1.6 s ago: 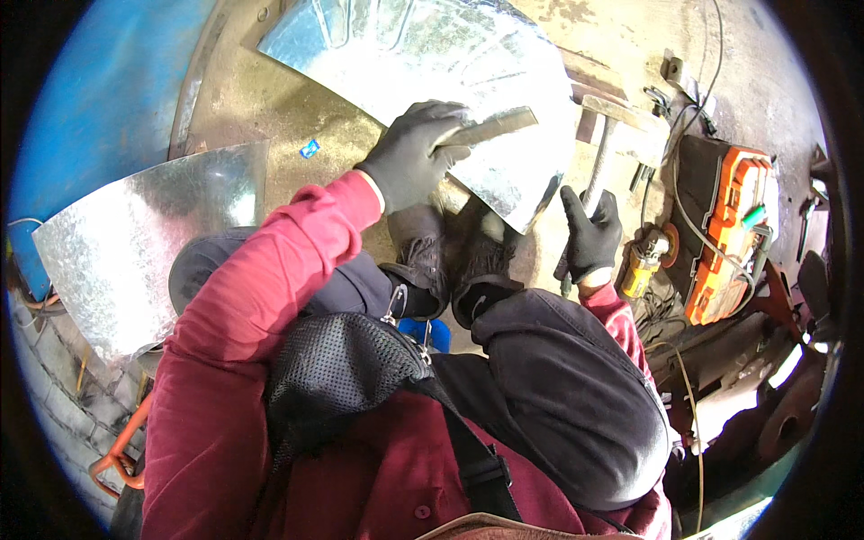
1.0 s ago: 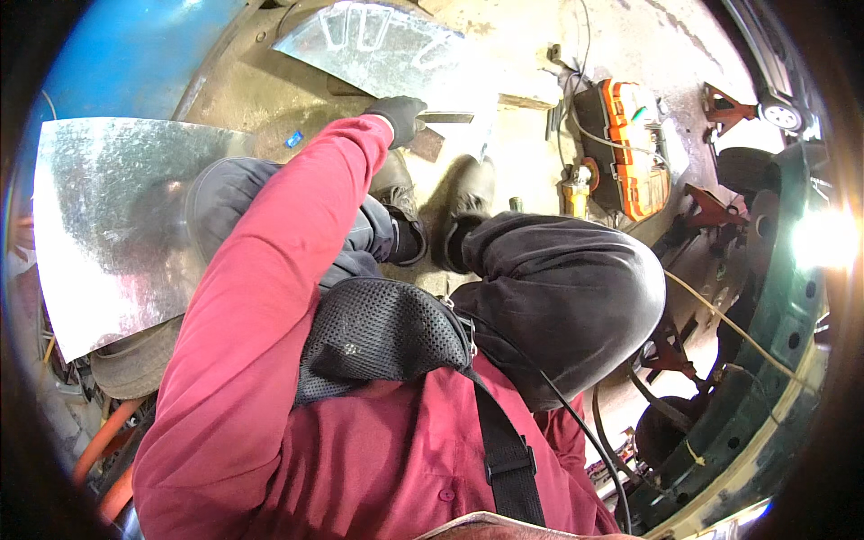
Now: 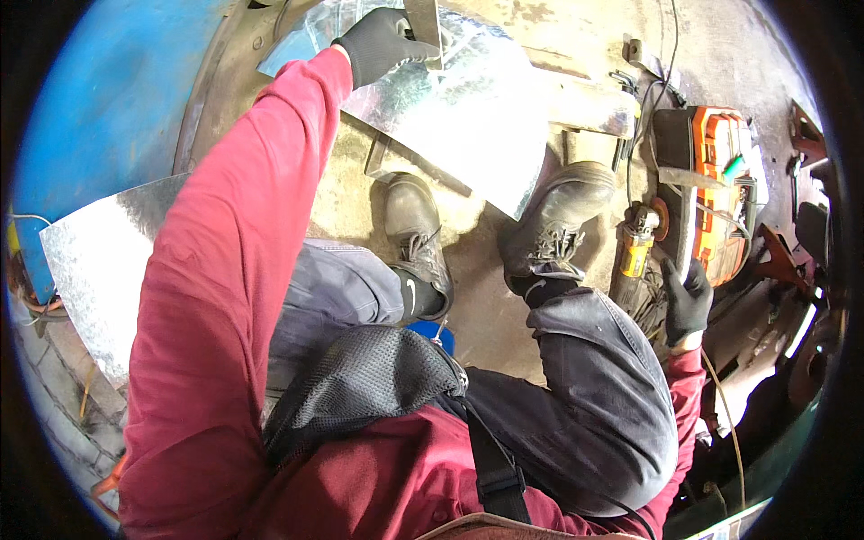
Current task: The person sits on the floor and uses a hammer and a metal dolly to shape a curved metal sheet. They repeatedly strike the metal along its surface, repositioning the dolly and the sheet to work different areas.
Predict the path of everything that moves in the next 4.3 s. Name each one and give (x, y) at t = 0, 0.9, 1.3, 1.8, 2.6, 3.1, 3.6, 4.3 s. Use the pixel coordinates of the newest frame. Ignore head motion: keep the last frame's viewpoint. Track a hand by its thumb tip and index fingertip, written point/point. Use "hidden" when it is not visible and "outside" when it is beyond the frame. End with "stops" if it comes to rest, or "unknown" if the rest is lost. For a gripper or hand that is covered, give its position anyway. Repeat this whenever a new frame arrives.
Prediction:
cross-peen hammer with metal handle: (686, 227) (661, 156) (636, 115) (547, 82) (609, 121) (614, 125) (770, 45) (621, 77)
flat steel bar dolly: (424, 27) (458, 43) (461, 48) (460, 54) (446, 31) (455, 38) (453, 53) (453, 38)
left hand: (438, 51)/(443, 46) (442, 70)/(432, 57) (439, 64)/(445, 59) (447, 75)/(451, 65) (433, 58)/(415, 54) (435, 62)/(422, 54) (422, 63)/(437, 58) (432, 60)/(423, 61)
right hand: (668, 267)/(670, 264) (646, 214)/(650, 194) (618, 181)/(631, 178) (565, 145)/(576, 84) (612, 181)/(627, 135) (616, 181)/(633, 135) (717, 123)/(743, 66) (624, 142)/(641, 89)

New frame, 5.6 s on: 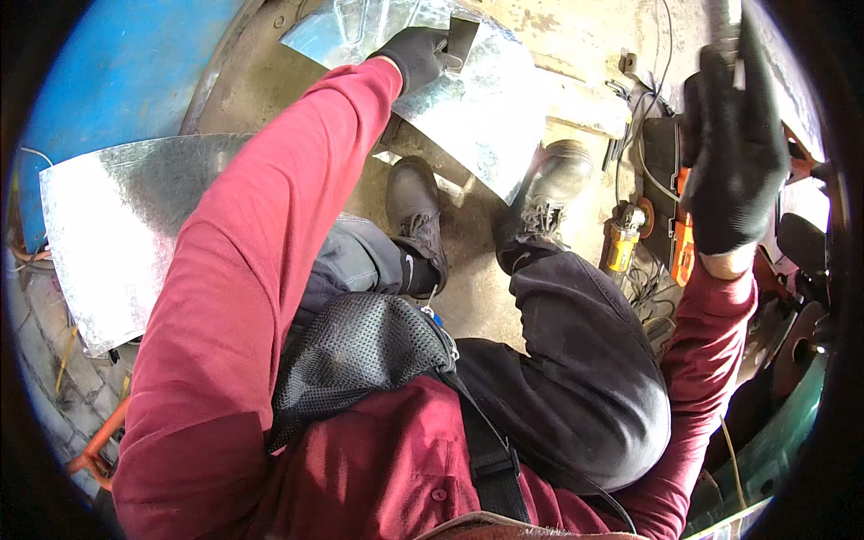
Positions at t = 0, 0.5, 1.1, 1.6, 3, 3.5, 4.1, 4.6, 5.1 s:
cross-peen hammer with metal handle: (724, 27) (619, 40) (587, 64) (543, 42) (543, 61) (545, 62) (571, 57) (643, 261) (736, 384)
flat steel bar dolly: (459, 43) (471, 43) (450, 40) (468, 48) (479, 53) (492, 58) (492, 45) (449, 74) outside
left hand: (456, 58)/(446, 54) (463, 60)/(456, 53) (458, 60)/(442, 58) (468, 64)/(463, 58) (486, 65)/(475, 60) (494, 64)/(484, 58) (501, 60)/(495, 53) (451, 94)/(452, 94) outside
right hand: (694, 86)/(709, 32) (622, 91)/(632, 41) (603, 119)/(613, 69) (586, 96)/(577, 49) (600, 116)/(594, 63) (593, 114)/(587, 54) (609, 122)/(608, 72) (630, 282)/(632, 274) (704, 401)/(710, 392)

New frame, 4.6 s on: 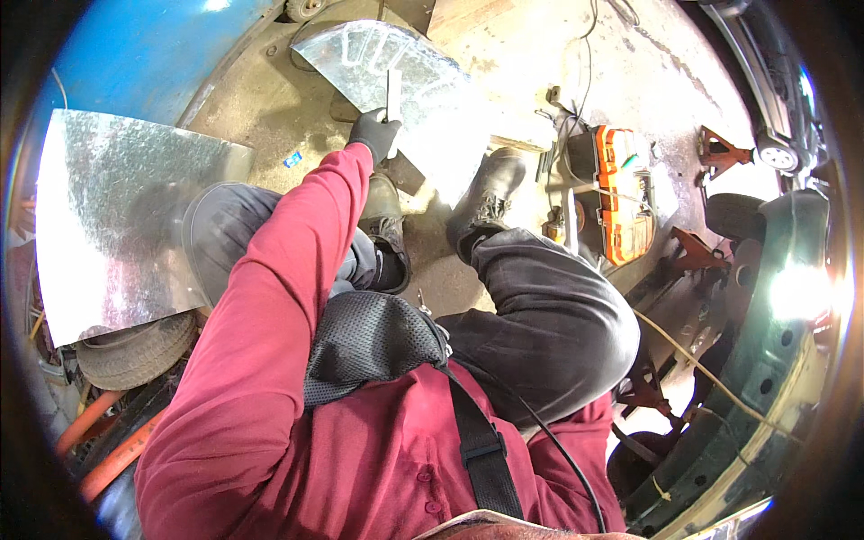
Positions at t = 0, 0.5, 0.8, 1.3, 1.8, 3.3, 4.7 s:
cross-peen hammer with metal handle: (570, 229) (684, 295) (667, 114) (491, 117) (404, 184) (402, 160) (386, 165)
flat steel bar dolly: (393, 103) outside outside (277, 55) (316, 112) (281, 135) (335, 54)
semicircular ribbed metal sheet: (408, 92) (408, 92) (408, 92) (400, 82) (370, 102) (332, 108) (333, 112)
left hand: (395, 119)/(395, 119) (335, 12)/(317, 19) (241, 13)/(237, 29) (297, 67)/(290, 80) (334, 111)/(326, 130) (302, 137)/(295, 150) (348, 60)/(340, 71)
right hand: (563, 248)/(563, 243) (662, 319)/(664, 312) (624, 137)/(623, 147) (469, 127)/(481, 126) (377, 185)/(380, 187) (380, 169)/(384, 174) (367, 171)/(368, 183)

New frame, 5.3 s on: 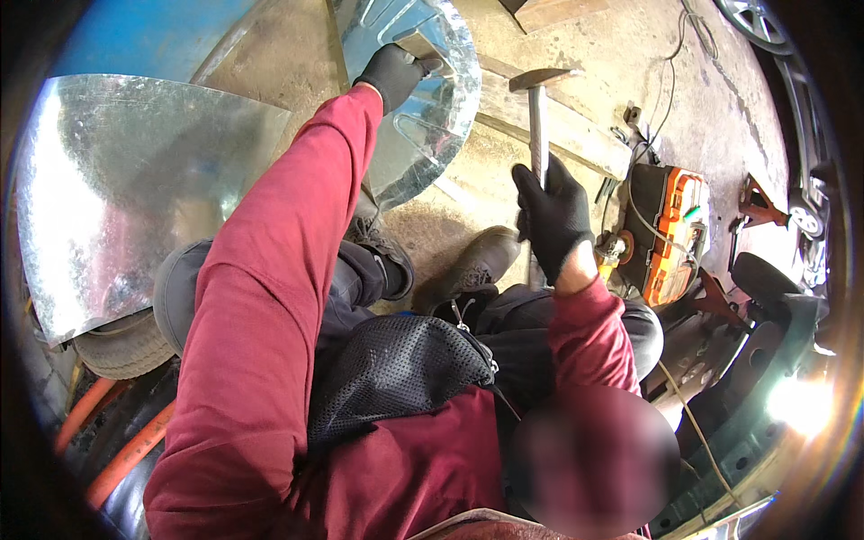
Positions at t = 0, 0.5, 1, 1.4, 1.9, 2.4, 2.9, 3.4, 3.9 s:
cross-peen hammer with metal handle: (539, 132) (550, 77) (707, 4) (561, 75) (565, 45) (626, 35) (583, 69) outside (514, 72)
flat steel bar dolly: (423, 51) (461, 58) (457, 58) (442, 48) (483, 57) (473, 55) (402, 51) (429, 53) (410, 51)
left hand: (438, 63)/(428, 59) (461, 67)/(449, 63) (458, 68)/(451, 64) (457, 63)/(443, 59) (465, 70)/(463, 65) (464, 67)/(456, 64) (419, 62)/(411, 67) (439, 67)/(435, 63) (413, 64)/(405, 63)
right hand: (520, 171)/(522, 170) (558, 135)/(568, 92) (643, 88)/(663, 44) (572, 127)/(583, 82) (571, 115)/(581, 66) (575, 104)/(593, 50) (589, 126)/(601, 80) (598, 62)/(619, 8) (533, 119)/(534, 85)

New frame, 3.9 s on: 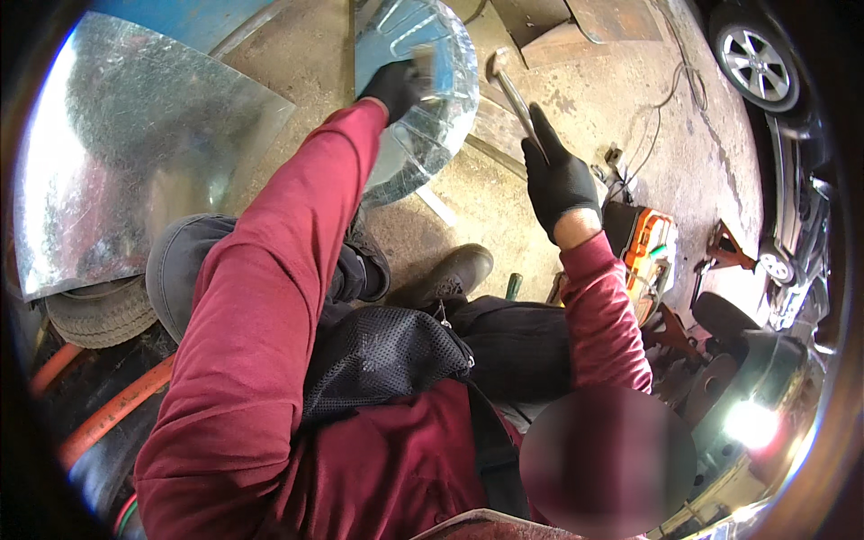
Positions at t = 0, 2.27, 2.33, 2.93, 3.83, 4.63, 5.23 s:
cross-peen hammer with metal handle: (518, 105) hidden hidden hidden (584, 293) (557, 257) (581, 237)
flat steel bar dolly: (424, 67) (456, 137) (453, 136) (449, 132) (438, 170) (490, 141) (495, 123)
semicircular ribbed metal sheet: (416, 94) (542, 140) (540, 139) (543, 146) (527, 177) (546, 188) (568, 176)
left hand: (425, 80)/(417, 78) (475, 168)/(468, 164) (468, 162)/(465, 157) (466, 159)/(462, 154) (447, 203)/(442, 198) (486, 169)/(475, 160) (497, 150)/(488, 142)
right hand: (528, 150)/(534, 119) (500, 215)/(501, 189) (499, 235)/(498, 209) (499, 223)/(505, 218) (566, 299)/(570, 295) (534, 269)/(536, 262) (554, 247)/(553, 243)

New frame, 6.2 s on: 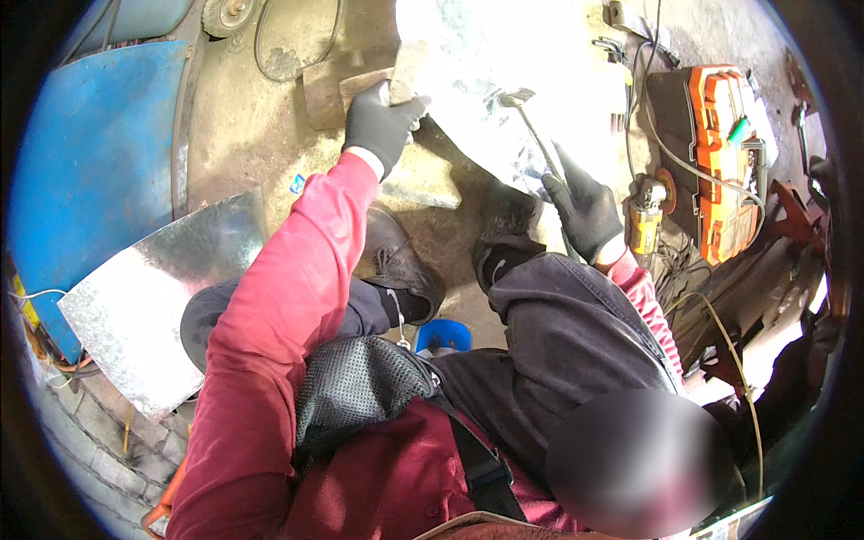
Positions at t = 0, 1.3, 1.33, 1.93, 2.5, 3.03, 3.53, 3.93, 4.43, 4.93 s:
cross-peen hammer with metal handle: (537, 139) (551, 144) (551, 143) (554, 139) (494, 56) (538, 51) hidden (591, 86) (557, 168) (603, 131)
flat steel bar dolly: (405, 73) (417, 31) (416, 31) (428, 29) (436, 40) (455, 45) (428, 36) (424, 42) (417, 53) (425, 52)
semicircular ribbed metal sheet: (497, 70) (507, 93) (506, 92) (493, 63) (493, 63) (493, 63) (493, 63) (493, 63) (502, 79) (499, 90)
left hand: (432, 100)/(422, 93) (432, 59)/(423, 52) (432, 58)/(424, 51) (435, 54)/(424, 48) (442, 56)/(437, 46) (445, 54)/(435, 42) (444, 60)/(436, 56) (439, 60)/(435, 52) (432, 67)/(425, 63) (433, 73)/(427, 69)
right hand: (548, 181)/(556, 145) (551, 184)/(557, 160) (551, 184)/(557, 159) (562, 181)/(570, 152) (563, 139)/(540, 58) (584, 138)/(569, 65) unknown

